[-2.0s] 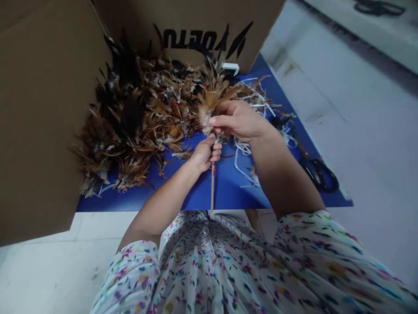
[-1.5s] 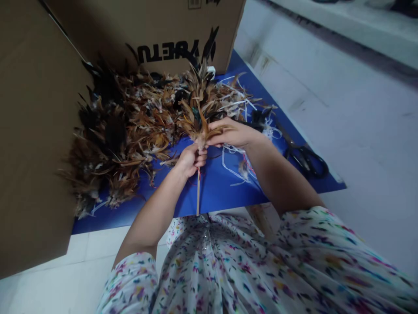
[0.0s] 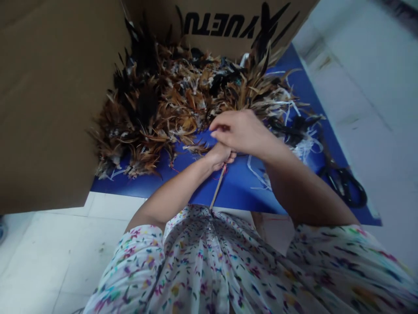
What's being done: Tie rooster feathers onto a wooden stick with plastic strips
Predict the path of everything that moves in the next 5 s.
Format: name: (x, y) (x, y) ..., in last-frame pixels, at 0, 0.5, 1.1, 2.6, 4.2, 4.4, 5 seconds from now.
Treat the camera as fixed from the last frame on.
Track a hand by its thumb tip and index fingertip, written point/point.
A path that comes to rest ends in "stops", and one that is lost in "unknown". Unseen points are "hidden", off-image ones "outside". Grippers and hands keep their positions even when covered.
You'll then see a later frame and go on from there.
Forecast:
feather duster on wooden stick: (247, 96) (238, 104) (248, 75) (258, 86) (290, 80) (294, 78) (296, 79)
red plastic strip: (225, 169) (224, 167) (222, 168) (223, 170) hidden (235, 170) (234, 158)
brown feather tuft: hidden (179, 133) (214, 105) (232, 136) hidden hidden hidden
left hand: (237, 142)/(232, 145) (235, 145)/(228, 145) (235, 132)/(231, 141) (243, 138)/(234, 146) unknown
right hand: (215, 133)/(210, 133) (186, 146)/(185, 147) (209, 107)/(211, 107) (233, 137)/(229, 139) (243, 118)/(240, 126) (252, 117)/(242, 129) (263, 112)/(229, 126)

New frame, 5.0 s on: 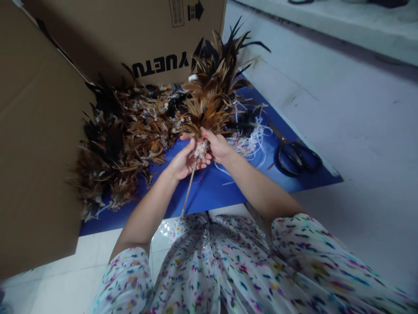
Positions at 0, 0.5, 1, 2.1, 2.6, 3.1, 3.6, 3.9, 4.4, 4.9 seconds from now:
feather duster on wooden stick: (210, 98) (200, 105) (200, 111) (187, 126) (183, 110) (189, 114) (188, 116) (187, 118) (195, 112) (195, 110)
red plastic strip: (196, 166) (190, 178) (196, 183) (197, 181) (195, 181) (197, 180) (196, 182) (195, 181) (196, 181) (192, 168)
brown feather tuft: hidden hidden hidden (147, 153) (173, 141) (190, 141) (188, 143) hidden hidden hidden
left hand: (196, 136)/(208, 150) (205, 147)/(203, 154) (209, 154)/(200, 161) (201, 159)/(192, 159) (199, 151)/(194, 154) (196, 153)/(195, 154) (201, 153)/(196, 155) (200, 151)/(192, 154) (204, 155)/(197, 158) (197, 147)/(197, 153)
right hand: (197, 127)/(183, 141) (192, 135)/(197, 151) (192, 142)/(187, 155) (153, 159)/(152, 160) (175, 144)/(176, 142) (198, 147)/(194, 153) (197, 147)/(193, 153) (201, 130)/(200, 124) (181, 144)/(188, 148) (186, 136)/(187, 145)

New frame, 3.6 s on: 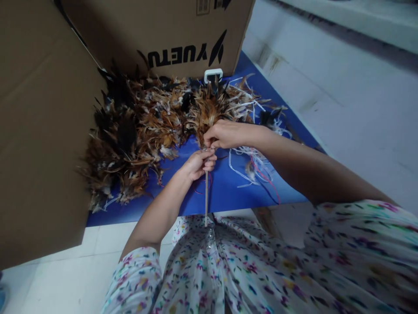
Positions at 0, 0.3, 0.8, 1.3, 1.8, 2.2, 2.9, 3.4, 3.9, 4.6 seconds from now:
feather duster on wooden stick: (208, 111) (208, 112) (217, 107) (218, 105) (221, 106) (217, 107) (205, 110) (198, 111) (192, 112) (198, 113)
red plastic strip: (210, 181) (210, 180) (211, 180) (208, 166) (209, 165) (210, 168) hidden hidden hidden hidden
brown feather tuft: hidden hidden hidden hidden hidden hidden hidden (152, 157) (148, 141) (200, 132)
left hand: (217, 151)/(212, 152) (218, 149)/(209, 152) (221, 154)/(214, 156) (215, 144)/(215, 151) (213, 143)/(215, 153) (214, 148)/(222, 155) (217, 145)/(212, 154) unknown
right hand: (213, 145)/(208, 150) (224, 127)/(223, 120) (198, 140)/(204, 145) (202, 132)/(204, 141) (204, 133)/(205, 142) (204, 136)/(203, 147) (189, 140)/(193, 144) (159, 162)/(156, 161) (158, 152)/(158, 147) (197, 147)/(205, 146)

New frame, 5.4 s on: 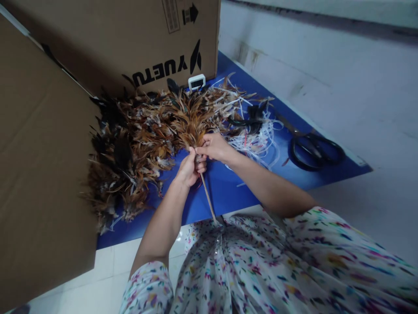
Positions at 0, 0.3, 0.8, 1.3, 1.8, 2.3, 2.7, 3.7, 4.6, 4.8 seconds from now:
feather duster on wooden stick: (191, 118) (188, 118) (179, 112) (169, 115) (164, 115) (168, 107) (174, 90) (259, 131) (319, 156) (252, 31)
red plastic strip: hidden hidden (200, 174) (207, 165) (201, 174) (221, 141) (235, 131) (248, 136) (202, 153) (196, 155)
left hand: (194, 141)/(202, 155) (198, 144)/(200, 156) (187, 141)/(196, 147) (182, 135)/(191, 140) (183, 132)/(191, 141) (191, 129)/(194, 144) (196, 120)/(193, 139) (225, 149)/(228, 143) (203, 179)/(200, 183) (186, 160)/(182, 157)
right hand: (196, 150)/(200, 149) (197, 148)/(198, 149) (205, 177)/(195, 157) (211, 168)/(207, 171) (204, 188)/(197, 192) (241, 145)/(232, 151) (261, 135)/(249, 142) (252, 129)/(256, 139) unknown

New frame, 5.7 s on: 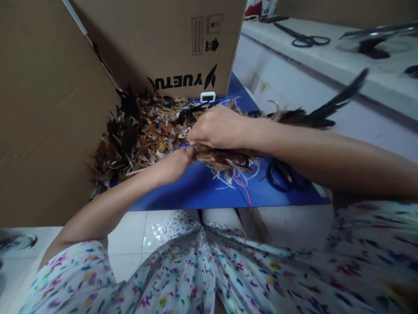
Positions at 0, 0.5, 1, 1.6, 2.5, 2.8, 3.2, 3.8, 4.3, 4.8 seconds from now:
feather duster on wooden stick: (251, 155) (254, 176) (228, 85) (208, 102) (202, 107) (206, 102) (215, 98) (218, 92) (217, 96) (213, 96)
red plastic strip: (193, 150) (192, 159) (189, 155) (185, 151) (185, 151) (188, 149) (190, 142) (193, 146) (190, 147) (189, 146)
left hand: (193, 152)/(192, 163) (185, 169)/(187, 170) (179, 150)/(176, 151) (183, 152)/(179, 155) (181, 150)/(184, 156) (186, 147)/(184, 148) (193, 146)/(185, 145) (195, 145)/(193, 150) (189, 148)/(189, 146) (189, 147)/(189, 145)
right hand: (193, 140)/(199, 146) (191, 157)/(194, 159) unknown

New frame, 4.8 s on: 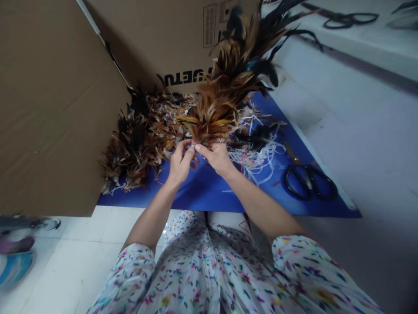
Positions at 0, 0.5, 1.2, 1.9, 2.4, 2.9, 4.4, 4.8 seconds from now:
feather duster on wooden stick: (222, 92) (217, 97) (215, 93) (209, 95) (205, 102) (205, 99) (205, 97) (208, 90)
left hand: (195, 146)/(195, 144) (195, 146)/(196, 145) (198, 144)/(200, 144) (195, 143)/(196, 151) (196, 143)/(192, 154) (191, 139)/(193, 153) (201, 144)/(195, 146) (196, 140)/(193, 145)

